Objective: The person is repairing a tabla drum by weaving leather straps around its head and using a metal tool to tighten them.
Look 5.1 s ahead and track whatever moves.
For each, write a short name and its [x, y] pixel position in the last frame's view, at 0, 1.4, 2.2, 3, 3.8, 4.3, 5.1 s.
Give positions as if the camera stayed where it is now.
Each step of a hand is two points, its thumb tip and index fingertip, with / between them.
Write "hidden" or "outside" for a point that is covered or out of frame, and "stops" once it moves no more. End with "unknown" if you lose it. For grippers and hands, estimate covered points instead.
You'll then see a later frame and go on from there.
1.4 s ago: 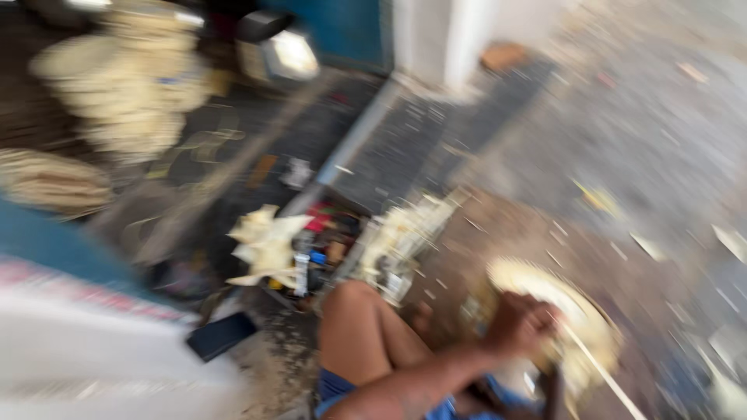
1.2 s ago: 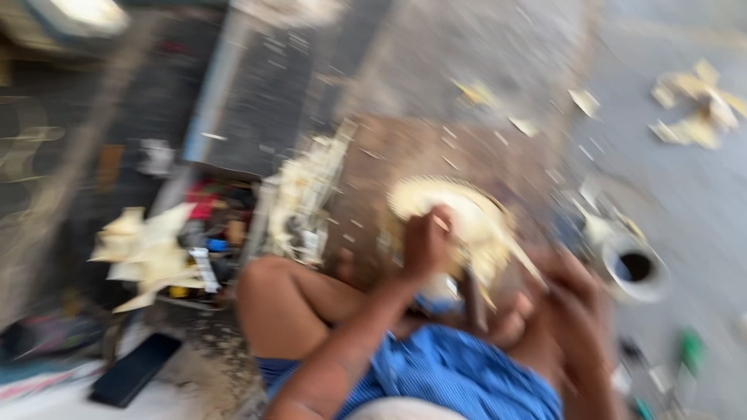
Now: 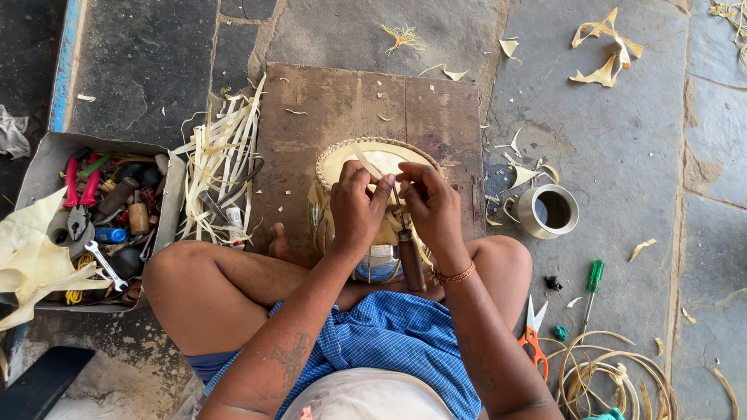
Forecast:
tabla drum: [376, 201] [373, 205] [385, 202] [381, 204] [370, 186] [355, 222] [372, 206]
wooden-handled metal awl: [410, 254] [408, 235] [436, 309] hidden hidden [557, 226] [607, 201]
pale leather strap: [369, 166] [371, 196] [419, 242] [409, 268] [366, 294] stops
left hand: [392, 177]/[379, 184] [386, 198]/[380, 173] [400, 206]/[397, 190] [401, 212]/[400, 208] [372, 250]/[368, 240] [354, 284]/[355, 274] [367, 258]/[364, 258]
right hand: [406, 183]/[405, 169] [412, 249]/[404, 230] [426, 239]/[428, 234] [435, 271]/[443, 268] [421, 273]/[420, 263] [522, 246]/[526, 231] [633, 220]/[621, 211]

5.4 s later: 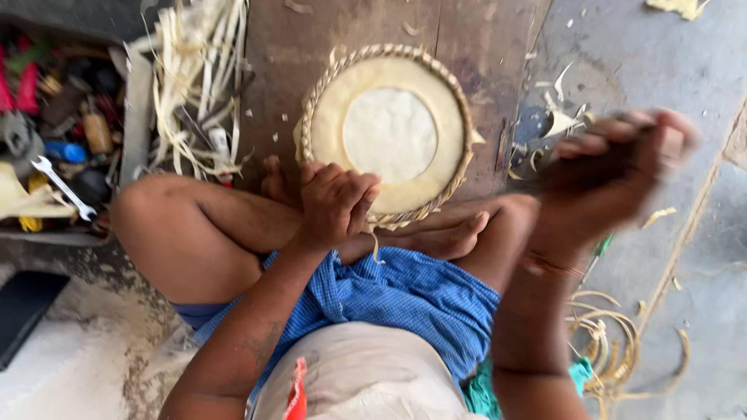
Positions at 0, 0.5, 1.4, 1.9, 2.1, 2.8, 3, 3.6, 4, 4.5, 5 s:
tabla drum: [386, 135] [388, 133] [395, 127] [391, 118] [390, 119] [398, 139] [401, 114] stops
wooden-handled metal awl: [589, 170] [424, 149] [388, 168] [398, 148] [392, 164] [410, 151] stops
pale leather strap: [375, 245] [375, 245] [375, 245] [375, 245] [375, 245] [366, 245] [376, 246] [378, 237] [380, 228] [381, 220] [384, 223]
left hand: [378, 191]/[376, 182] [377, 184]/[378, 167] [372, 177]/[374, 162] [369, 164]/[375, 152] [372, 169]/[374, 160] [381, 226]/[386, 179] [367, 223]/[353, 214] [388, 235]/[389, 221] [385, 229]/[387, 221] [382, 215]/[381, 216] [393, 224]/[391, 212]
right hand: [664, 137]/[649, 138] [480, 104]/[447, 114] [419, 105]/[418, 144] [428, 86]/[406, 110] [409, 97]/[400, 115] [360, 258]/[359, 251] [363, 271]/[354, 268] [392, 254]/[395, 247] [408, 236]/[413, 221] [409, 229]/[409, 218] [409, 224]/[417, 216]

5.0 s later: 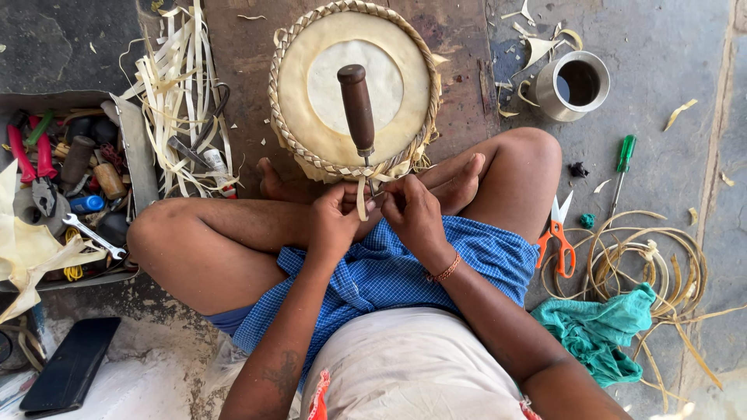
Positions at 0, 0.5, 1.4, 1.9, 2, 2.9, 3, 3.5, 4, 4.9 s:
tabla drum: [354, 93] [354, 93] [373, 86] [369, 89] [373, 85] [366, 97] [366, 104] [366, 102] [367, 109] [369, 90]
wooden-handled metal awl: [358, 113] [358, 113] [358, 113] [358, 113] [358, 113] [430, 249] [446, 210] [424, 95] [358, 100] [371, 97]
pale leather strap: [362, 201] [362, 209] [409, 168] [395, 118] [395, 115] [394, 98] stops
left hand: [374, 201]/[370, 191] [383, 212]/[368, 172] [384, 166]/[381, 151] [391, 160]/[378, 144] [394, 162]/[381, 144] [368, 192]/[356, 174] [372, 177]/[364, 153] [371, 156]/[366, 157] [354, 146]/[353, 148] [364, 184]/[353, 157]
right hand: [388, 196]/[393, 187] [359, 130]/[383, 83] [408, 204]/[410, 171] [400, 130]/[401, 110] [395, 143]/[394, 126] [417, 257]/[407, 234] [430, 221]/[427, 202] [458, 59]/[430, 46] [348, 27]/[342, 58] [378, 204]/[382, 188]

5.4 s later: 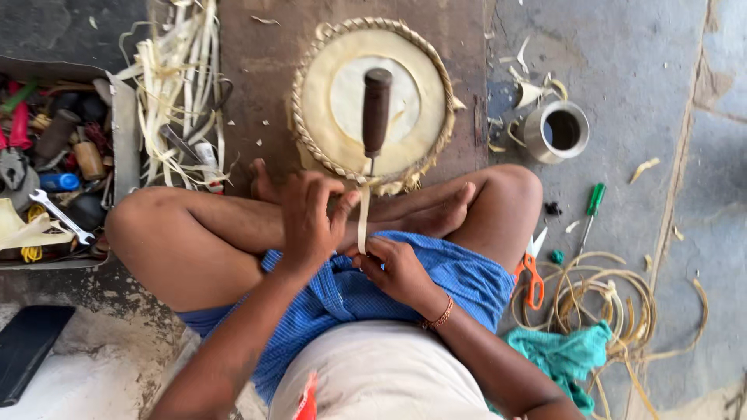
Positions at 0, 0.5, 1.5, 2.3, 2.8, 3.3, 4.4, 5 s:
tabla drum: [372, 105] [372, 105] [372, 105] [372, 105] [372, 105] [372, 105] [385, 120] [388, 126]
wooden-handled metal awl: [375, 117] [375, 117] [375, 117] [375, 117] [375, 117] [375, 117] [415, 267] [420, 276]
pale leather strap: [363, 219] [360, 222] [375, 224] [373, 222] [372, 224] [370, 220] [383, 206] [387, 212]
left hand: [357, 192]/[339, 188] [354, 210]/[367, 206] [366, 200]/[364, 197] [369, 199]/[366, 193] [372, 201]/[369, 196] [371, 200]/[371, 196] [385, 196]/[379, 179] [381, 203]/[382, 189]
right hand: [362, 262]/[354, 256] [400, 239]/[400, 236] [389, 217]/[392, 208] [381, 217]/[384, 203] [385, 206]/[388, 192] [396, 152]/[413, 130] [416, 284]/[405, 261] [423, 143]/[435, 139]

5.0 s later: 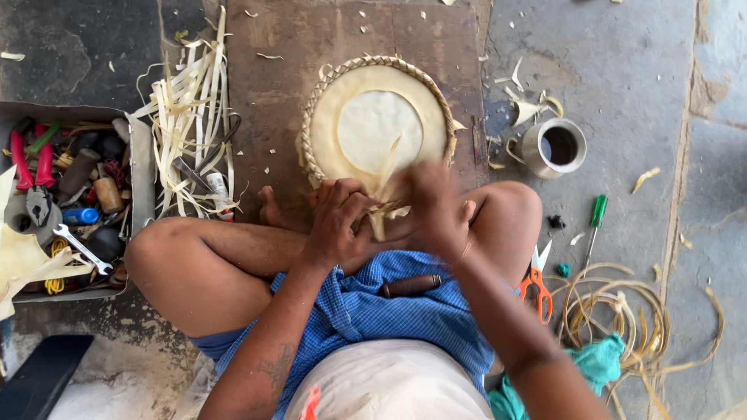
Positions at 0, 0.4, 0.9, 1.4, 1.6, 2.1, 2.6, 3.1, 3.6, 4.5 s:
wooden-handled metal awl: [414, 285] [414, 285] [448, 246] [438, 173] [419, 150] [473, 227] [475, 221] [480, 211] [476, 257] [412, 261]
pale leather strap: [378, 222] [404, 125] stops
left hand: [373, 212]/[374, 198] [387, 218]/[384, 206] [396, 220]/[398, 196] [397, 223]/[399, 198] [398, 226]/[399, 198] [404, 224]/[393, 214] [406, 225]/[397, 214] [405, 226]/[395, 215] [405, 226]/[395, 216] [389, 206]/[385, 200]
right hand: [412, 154]/[423, 149] [447, 209]/[445, 222] [454, 236]/[457, 202] [448, 144]/[471, 134] [409, 140]/[432, 106] [471, 257]/[445, 223] [468, 234]/[444, 209] [477, 211]/[458, 202] [471, 279]/[456, 237] [417, 264]/[399, 239]

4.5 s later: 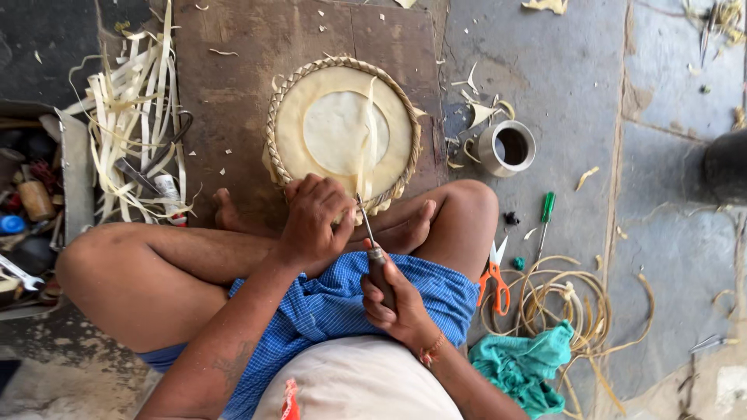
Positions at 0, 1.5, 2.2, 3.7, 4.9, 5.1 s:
wooden-handled metal awl: [378, 268] [385, 277] [371, 264] hidden [405, 268] [446, 232]
pale leather strap: [361, 163] [364, 200] [348, 197] [361, 229] stops
left hand: [355, 213]/[351, 207] [357, 198]/[345, 200] [349, 194]/[338, 196] [343, 226]/[337, 205] [346, 213]/[350, 200] [349, 219]/[354, 205]
right hand: [384, 271]/[365, 247] [375, 254]/[388, 212] [360, 262]/[352, 236] [382, 250]/[372, 252] [417, 277]/[409, 252] [439, 216]/[439, 186]

